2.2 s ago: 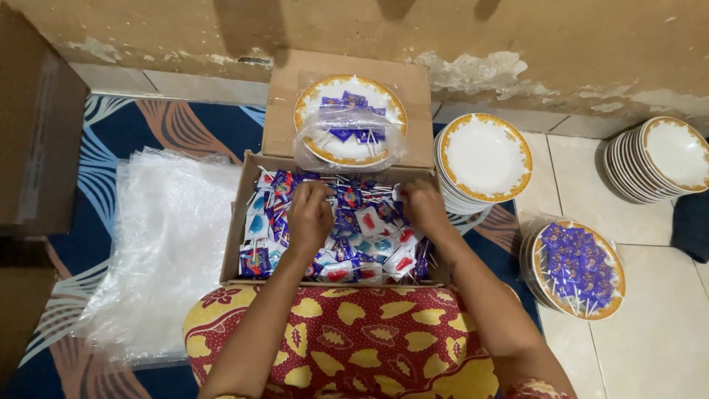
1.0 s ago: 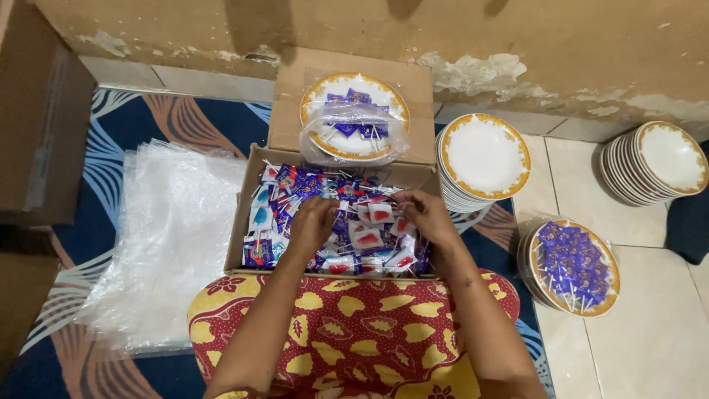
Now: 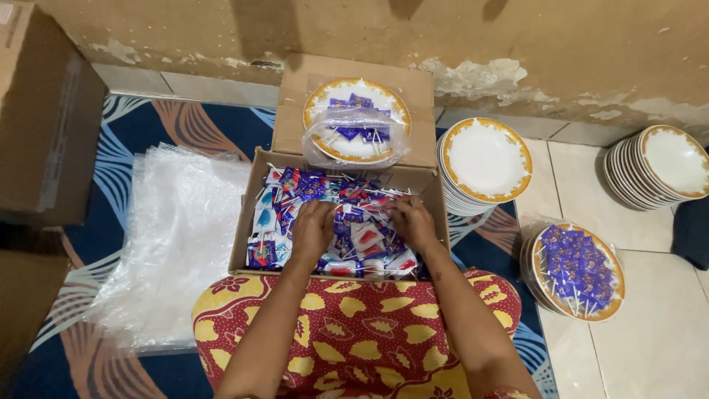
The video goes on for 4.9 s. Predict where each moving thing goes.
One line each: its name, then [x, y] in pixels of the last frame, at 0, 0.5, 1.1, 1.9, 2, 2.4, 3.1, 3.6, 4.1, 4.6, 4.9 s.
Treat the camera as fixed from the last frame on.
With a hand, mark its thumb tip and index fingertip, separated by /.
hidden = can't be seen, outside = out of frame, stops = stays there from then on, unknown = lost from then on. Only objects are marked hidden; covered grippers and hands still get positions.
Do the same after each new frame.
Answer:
purple-wrapped lollipop: [348, 213] [342, 150] hidden hidden hidden hidden hidden hidden hidden hidden hidden
purple-wrapped lollipop: [374, 206] [378, 163] hidden hidden hidden hidden hidden hidden hidden hidden hidden
purple-wrapped lollipop: hidden hidden hidden hidden hidden hidden hidden [355, 157] [350, 129] hidden hidden
purple-wrapped lollipop: hidden hidden hidden hidden hidden hidden [386, 203] [382, 154] [367, 128] hidden hidden
left hand: [334, 212]/[337, 210] [331, 179]/[333, 176] [336, 138]/[337, 133] [335, 141]/[336, 138] [335, 142]/[338, 139] [342, 173]/[348, 169] [362, 214]/[364, 211] [340, 184]/[344, 182] [331, 144]/[336, 131] [356, 205]/[361, 202] [371, 211]/[374, 206]
right hand: [388, 214]/[385, 208] [382, 183]/[378, 190] [377, 132]/[378, 128] [382, 141]/[380, 133] [379, 138]/[376, 134] [399, 170]/[396, 168] [395, 214]/[397, 215] [396, 179]/[398, 180] [376, 137]/[374, 134] [409, 190]/[413, 196] [407, 188]/[412, 190]

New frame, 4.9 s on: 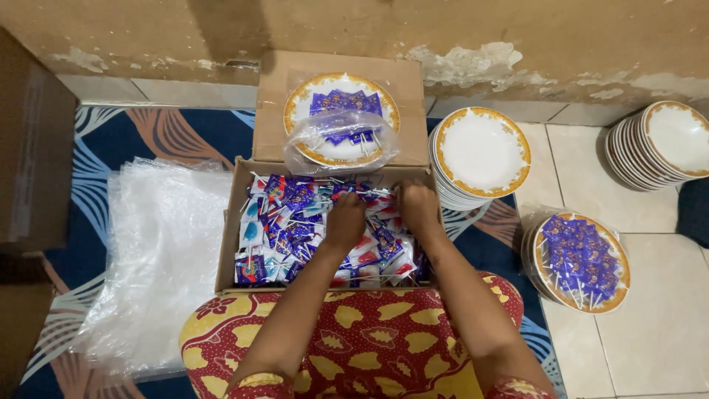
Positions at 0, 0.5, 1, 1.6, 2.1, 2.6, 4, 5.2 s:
purple-wrapped lollipop: hidden [384, 202] [382, 188] hidden hidden hidden hidden hidden
left hand: [361, 215]/[363, 210] [365, 210]/[367, 205] [296, 203]/[299, 199] [315, 138]/[317, 134] [326, 209]/[332, 204] [336, 251]/[341, 251] [319, 151]/[326, 136] [307, 200]/[307, 202]
right hand: [397, 189]/[403, 190] [402, 217]/[406, 218] [410, 217]/[416, 217] [361, 141]/[360, 139] [399, 217]/[395, 218] [396, 234]/[397, 235] [366, 149]/[361, 143] [386, 185]/[390, 183]

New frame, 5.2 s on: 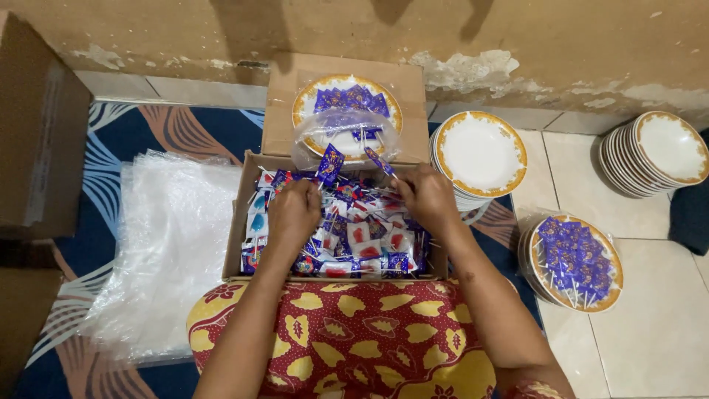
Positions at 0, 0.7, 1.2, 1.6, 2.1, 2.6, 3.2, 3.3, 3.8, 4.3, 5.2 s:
purple-wrapped lollipop: hidden hidden hidden hidden hidden hidden hidden hidden [399, 240] [371, 148] hidden
left hand: [317, 196]/[316, 198] [327, 147]/[328, 138] [334, 211]/[336, 210] [338, 217]/[333, 216] [329, 214]/[327, 214] [321, 207]/[318, 205] [349, 206]/[350, 205] [334, 205]/[339, 202] [314, 221]/[315, 223] [326, 163]/[327, 162] [320, 194]/[325, 191]
right hand: [392, 184]/[395, 182] [363, 141]/[360, 137] [382, 214]/[380, 212] [385, 218]/[390, 218] [386, 218]/[383, 210] [413, 199]/[415, 193] [397, 226]/[398, 223] [397, 224]/[397, 221] [405, 223]/[401, 220] [385, 173]/[389, 170] [392, 208]/[389, 202]

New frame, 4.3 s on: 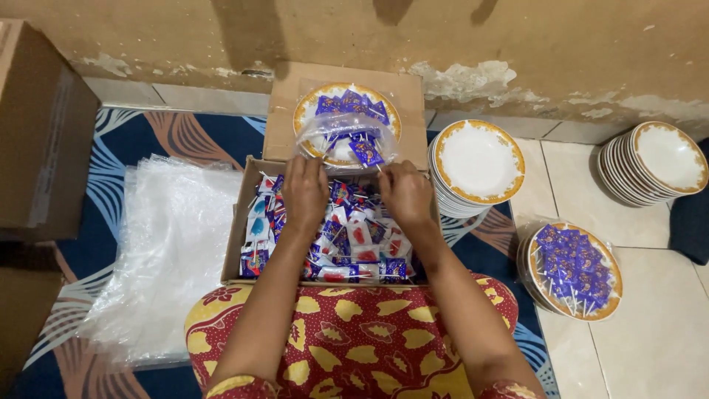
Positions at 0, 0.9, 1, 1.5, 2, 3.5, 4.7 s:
left hand: [321, 167]/[322, 166] [316, 198]/[321, 195] [319, 209]/[325, 205] [328, 217]/[333, 207] [301, 221]/[305, 219] [345, 230]/[349, 216] [301, 231]/[303, 229]
right hand: [380, 178]/[384, 175] [388, 213]/[385, 207] [384, 222]/[379, 215] [387, 223]/[389, 221] [399, 224]/[403, 222] [386, 241]/[387, 236] [382, 218]/[390, 220]

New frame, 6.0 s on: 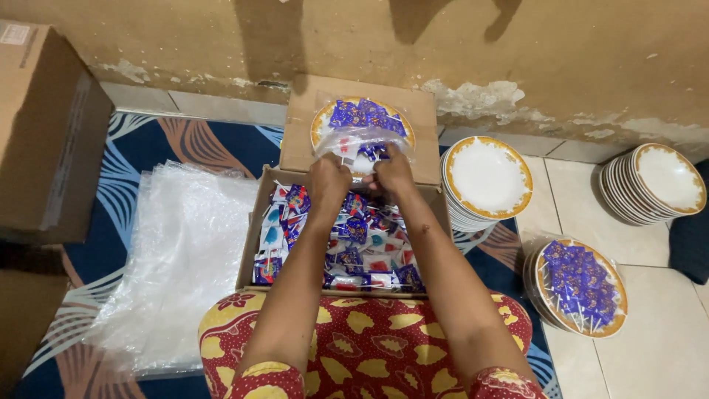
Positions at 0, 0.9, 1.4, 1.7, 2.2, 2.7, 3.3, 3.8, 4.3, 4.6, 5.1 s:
purple and white wrapped lollipop: [345, 147] [340, 131] hidden hidden hidden hidden hidden hidden hidden hidden hidden
purple-wrapped lollipop: hidden hidden hidden hidden [355, 226] [352, 228] [352, 157] hidden hidden hidden hidden
purple-wrapped lollipop: hidden hidden hidden hidden [387, 248] [385, 231] [380, 155] hidden hidden hidden hidden
left hand: [342, 168]/[342, 167] [339, 156]/[336, 153] [341, 153]/[342, 152] [337, 147]/[335, 150] [356, 261]/[358, 260] [340, 255]/[346, 253] [349, 172]/[345, 175] [346, 157]/[353, 147] [346, 245]/[345, 238] [348, 236]/[349, 231] [329, 229]/[327, 228]
right hand: [376, 168]/[381, 146] [414, 199]/[412, 190] [409, 233]/[404, 227] [405, 253]/[394, 249] [406, 240]/[400, 230] [406, 238]/[407, 237] [392, 174]/[395, 174] [381, 155]/[376, 147] [407, 222]/[398, 217] [407, 223]/[403, 217] [408, 248]/[408, 240]

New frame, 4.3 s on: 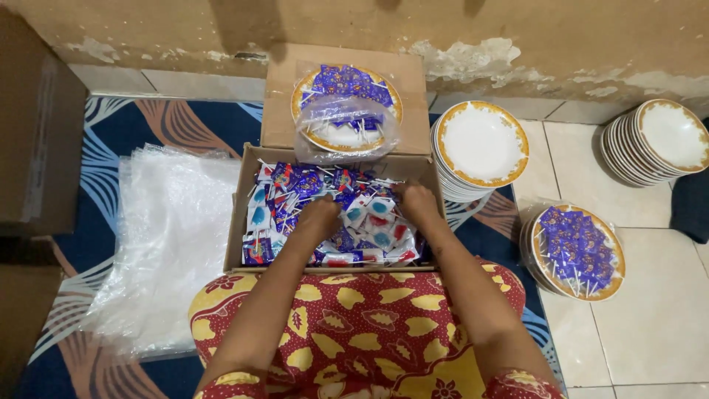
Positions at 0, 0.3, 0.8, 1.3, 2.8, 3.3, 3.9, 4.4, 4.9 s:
purple-wrapped lollipop: hidden hidden hidden hidden [369, 138] [357, 119] hidden hidden hidden
purple-wrapped lollipop: hidden hidden hidden hidden hidden hidden hidden [341, 206] [354, 199]
purple-wrapped lollipop: hidden hidden hidden hidden hidden hidden [360, 222] [379, 203] [396, 193]
left hand: [338, 223]/[337, 217] [338, 214]/[339, 209] [317, 208]/[315, 207] [305, 215]/[307, 212] [315, 164]/[317, 159] [328, 132]/[332, 127] [336, 216]/[338, 216] [359, 235]/[344, 236] [344, 222]/[342, 226]
right hand: [399, 197]/[390, 192] [400, 198]/[396, 192] [400, 224]/[401, 216] [408, 206]/[406, 202] [378, 163]/[383, 166] [369, 127]/[366, 119] [369, 239]/[376, 235] [383, 225]/[386, 223] [406, 211]/[407, 213]

